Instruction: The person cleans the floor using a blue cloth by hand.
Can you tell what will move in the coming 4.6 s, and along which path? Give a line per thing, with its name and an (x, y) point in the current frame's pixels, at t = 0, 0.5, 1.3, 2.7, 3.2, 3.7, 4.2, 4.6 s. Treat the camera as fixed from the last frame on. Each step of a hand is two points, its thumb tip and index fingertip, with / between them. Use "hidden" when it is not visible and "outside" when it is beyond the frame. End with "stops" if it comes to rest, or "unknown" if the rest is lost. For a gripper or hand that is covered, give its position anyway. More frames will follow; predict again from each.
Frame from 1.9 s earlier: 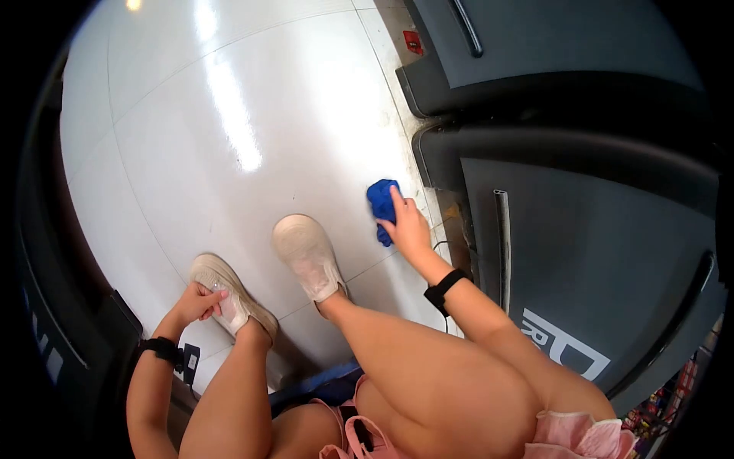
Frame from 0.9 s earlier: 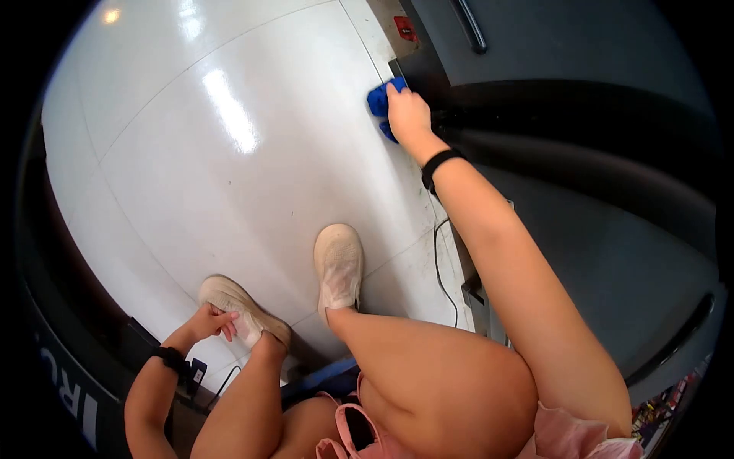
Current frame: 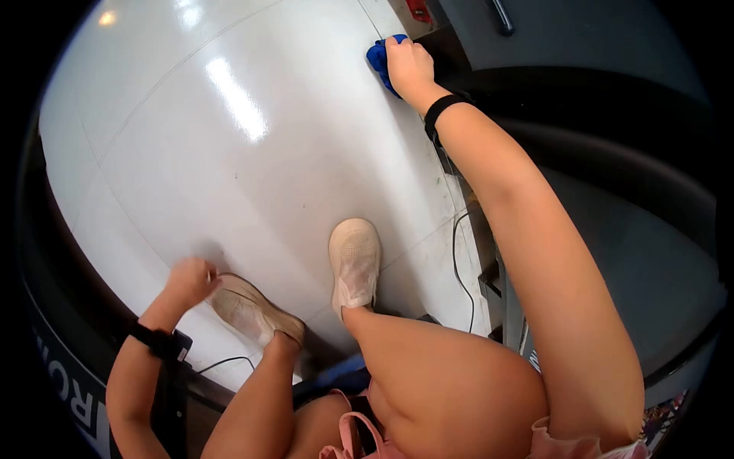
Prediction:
blue cloth: (385, 62) (365, 48) (422, 230) (416, 192) (422, 206) (422, 175) (409, 204) (459, 206)
left hand: (216, 283)/(211, 274) (206, 221)/(206, 157) (212, 220)/(211, 170) (216, 233)/(207, 180) (216, 235)/(208, 178) (216, 235)/(208, 177) (213, 209)/(203, 217) (206, 269)/(208, 273)
right hand: (397, 51)/(396, 45) (373, 36)/(375, 32) (430, 241)/(429, 211) (427, 188)/(428, 178) (431, 209)/(432, 185) (433, 174)/(431, 156) (427, 212)/(414, 187) (471, 200)/(467, 186)

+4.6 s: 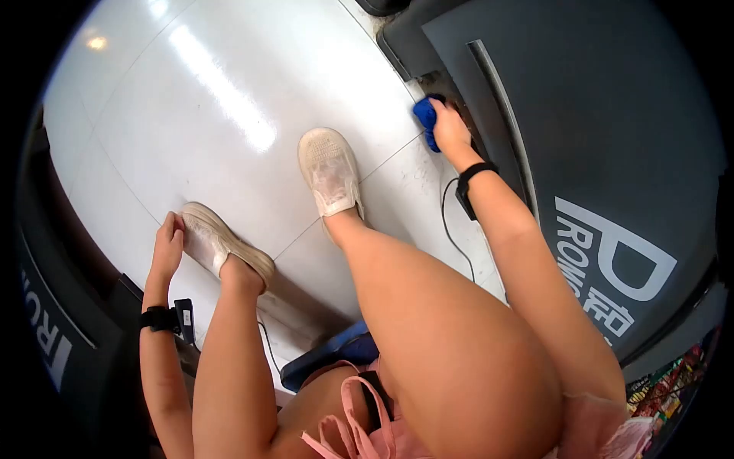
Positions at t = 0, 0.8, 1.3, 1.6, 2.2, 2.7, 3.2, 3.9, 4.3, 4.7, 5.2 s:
blue cloth: (429, 119) (392, 196) (395, 192) (394, 190) (418, 133) (407, 236) (443, 135) (431, 120) (418, 159) (420, 163) (312, 191)
left hand: (174, 223)/(177, 227) (242, 273)/(239, 263) (243, 273)/(238, 266) (230, 275)/(227, 271) (226, 276)/(232, 284) (232, 279)/(238, 287) (232, 283)/(239, 291) (227, 282)/(234, 289) (227, 277)/(235, 285) (230, 270)/(238, 278) (250, 296)/(253, 301)
right hand: (440, 111)/(434, 98) (406, 193)/(390, 176) (408, 195)/(397, 177) (404, 196)/(396, 174) (432, 137)/(426, 117) (418, 238)/(404, 219) (459, 141)/(460, 115) (441, 128)/(445, 103) (428, 170)/(431, 136) (429, 172)/(430, 139) (325, 187)/(297, 178)

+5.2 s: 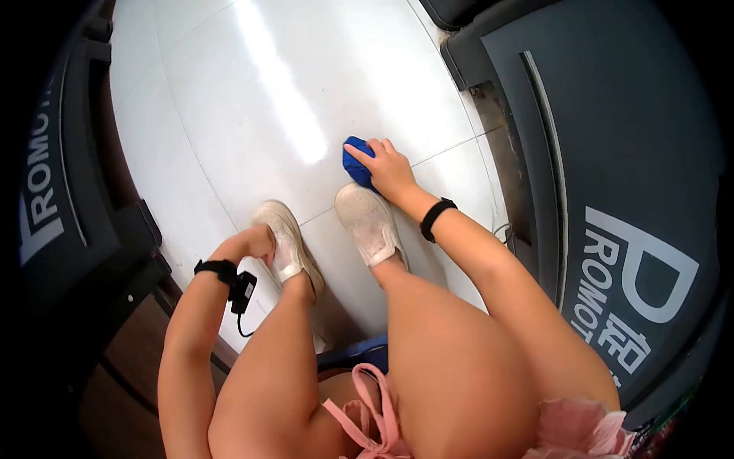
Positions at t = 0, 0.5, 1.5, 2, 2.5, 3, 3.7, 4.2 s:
blue cloth: (359, 162) (375, 86) (394, 176) (366, 98) (472, 154) (319, 136) (491, 164) (405, 172)
right hand: (371, 162)/(349, 145) (385, 91)/(386, 63) (408, 183)/(389, 150) (380, 97)/(369, 76) (476, 153)/(487, 134) (332, 131)/(312, 117) (499, 159)/(502, 138) (421, 180)/(403, 157)

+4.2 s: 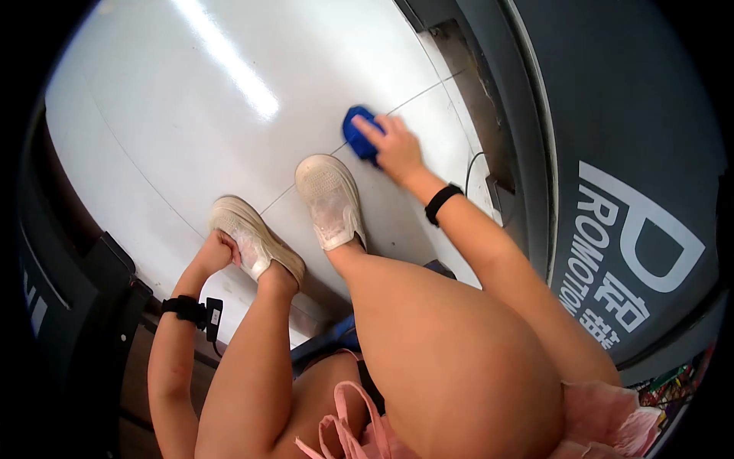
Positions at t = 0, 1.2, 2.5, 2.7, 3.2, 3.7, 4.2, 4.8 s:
blue cloth: (362, 134) (459, 110) (394, 220) (370, 192) (449, 108) (359, 176) (317, 110) (383, 115)
left hand: (224, 257)/(237, 261) (223, 254)/(235, 258) (225, 254)/(237, 257) (224, 255)/(235, 258) (220, 266)/(231, 266) (223, 263)/(236, 264) (222, 262)/(236, 264) (227, 245)/(230, 245)
right hand: (383, 140)/(357, 118) (470, 119)/(466, 88) (408, 216)/(381, 213) (377, 178)/(350, 176) (471, 124)/(468, 96) (364, 174)/(330, 165) (337, 117)/(314, 87) (411, 126)/(395, 90)

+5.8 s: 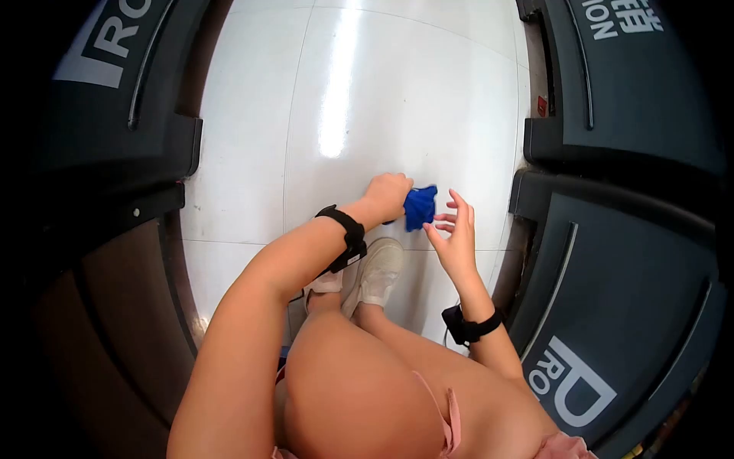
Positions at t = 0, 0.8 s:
blue cloth: (416, 207) (318, 98)
left hand: (402, 200)/(405, 189) (311, 101)/(304, 82)
right hand: (428, 222)/(451, 188) (476, 217)/(494, 196)

